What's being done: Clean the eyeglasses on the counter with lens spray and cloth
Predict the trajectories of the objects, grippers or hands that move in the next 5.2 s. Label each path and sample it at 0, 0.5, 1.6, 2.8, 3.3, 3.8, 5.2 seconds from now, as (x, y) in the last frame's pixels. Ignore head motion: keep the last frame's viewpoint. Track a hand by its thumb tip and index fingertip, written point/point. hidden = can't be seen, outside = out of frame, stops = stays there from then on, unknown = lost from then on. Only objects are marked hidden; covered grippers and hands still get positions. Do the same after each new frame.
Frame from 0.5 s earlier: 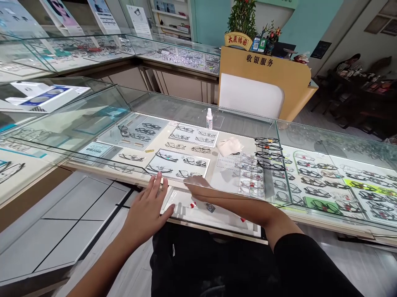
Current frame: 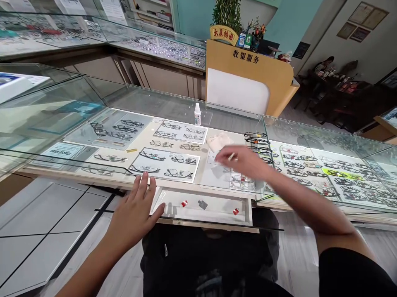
black eyeglasses: (256, 136) (255, 137) (208, 206) (219, 155) stops
right hand: (219, 161)/(216, 164) (259, 135)/(257, 134) (215, 206)/(213, 207) (219, 160)/(220, 156) unknown

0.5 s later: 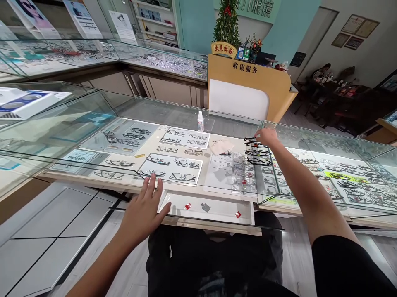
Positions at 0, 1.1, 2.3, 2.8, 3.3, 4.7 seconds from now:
black eyeglasses: (254, 140) (211, 206) (221, 159) stops
right hand: (258, 138)/(256, 138) (217, 206)/(215, 207) (220, 163)/(222, 159) unknown

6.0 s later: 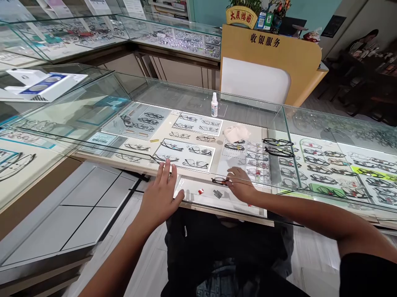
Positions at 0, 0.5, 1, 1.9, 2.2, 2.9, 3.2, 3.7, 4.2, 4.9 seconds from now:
black eyeglasses with colored tag: (222, 181) (228, 156) (233, 151) stops
black eyeglasses: (278, 143) (278, 143) (278, 143) (278, 143) (278, 143) (275, 135) (234, 183) (217, 190) (229, 163) (231, 160)
right hand: (228, 181)/(227, 182) (233, 158)/(231, 157) (237, 154)/(233, 153) (219, 194)/(214, 197) (258, 156)/(251, 156) (283, 134)/(279, 136) (249, 181)/(246, 181) (228, 195)/(224, 192) (236, 168)/(232, 163) (235, 167)/(235, 161)

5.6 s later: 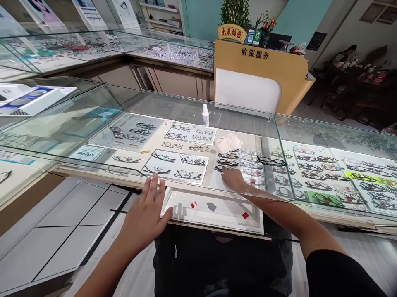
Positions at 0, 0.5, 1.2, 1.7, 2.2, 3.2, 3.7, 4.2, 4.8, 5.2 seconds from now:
black eyeglasses: (272, 162) (272, 162) (271, 161) (227, 214) (220, 195) (223, 180) stops
right hand: (224, 178)/(223, 174) (215, 214)/(212, 220) (276, 160)/(274, 161) (239, 214)/(237, 214) (225, 196)/(225, 197) (226, 182)/(226, 183) (222, 178)/(223, 173) stops

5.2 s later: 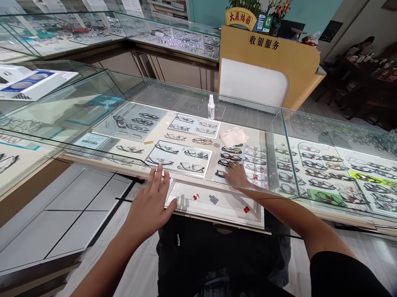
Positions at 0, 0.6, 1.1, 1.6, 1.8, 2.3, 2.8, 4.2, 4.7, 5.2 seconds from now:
thin-rimmed eyeglasses: (191, 168) (191, 168) (191, 168) (186, 170) (187, 170) (187, 186) (202, 207) (261, 170) stops
thin-rimmed eyeglasses: (196, 154) (196, 154) (196, 154) (196, 154) (196, 154) (196, 154) (196, 154) (196, 154) (194, 155) (195, 184)
right hand: (224, 172)/(226, 167) (226, 175)/(228, 168) (214, 190)/(213, 186) (191, 171)/(191, 170) (191, 168)/(191, 170) (192, 185)/(194, 188) (213, 203)/(214, 208) (196, 175)/(192, 168) (194, 166)/(192, 156) (193, 196)/(198, 186)

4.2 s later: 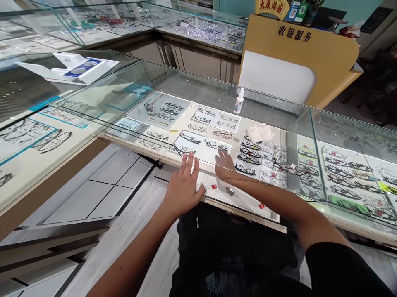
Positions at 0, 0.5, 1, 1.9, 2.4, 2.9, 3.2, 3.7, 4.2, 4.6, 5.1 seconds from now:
thin-rimmed eyeglasses: (216, 146) (214, 146) (218, 173) (285, 151) (287, 153) (287, 153) (287, 153) (287, 153) (287, 153) (287, 153) hidden
brown thin-rimmed eyeglasses: (223, 134) (223, 134) (223, 134) (223, 134) (223, 134) (223, 134) (223, 134) (220, 134) (220, 134) (212, 171) (291, 149)
right hand: (216, 165)/(212, 158) (213, 156)/(212, 147) (217, 184)/(218, 175) (294, 160)/(287, 151) (295, 171)/(285, 169) (225, 178)/(221, 169) (211, 147)/(217, 138) (215, 139)/(219, 135) (213, 142)/(219, 135) (212, 181)/(211, 173) (303, 175)/(279, 153)

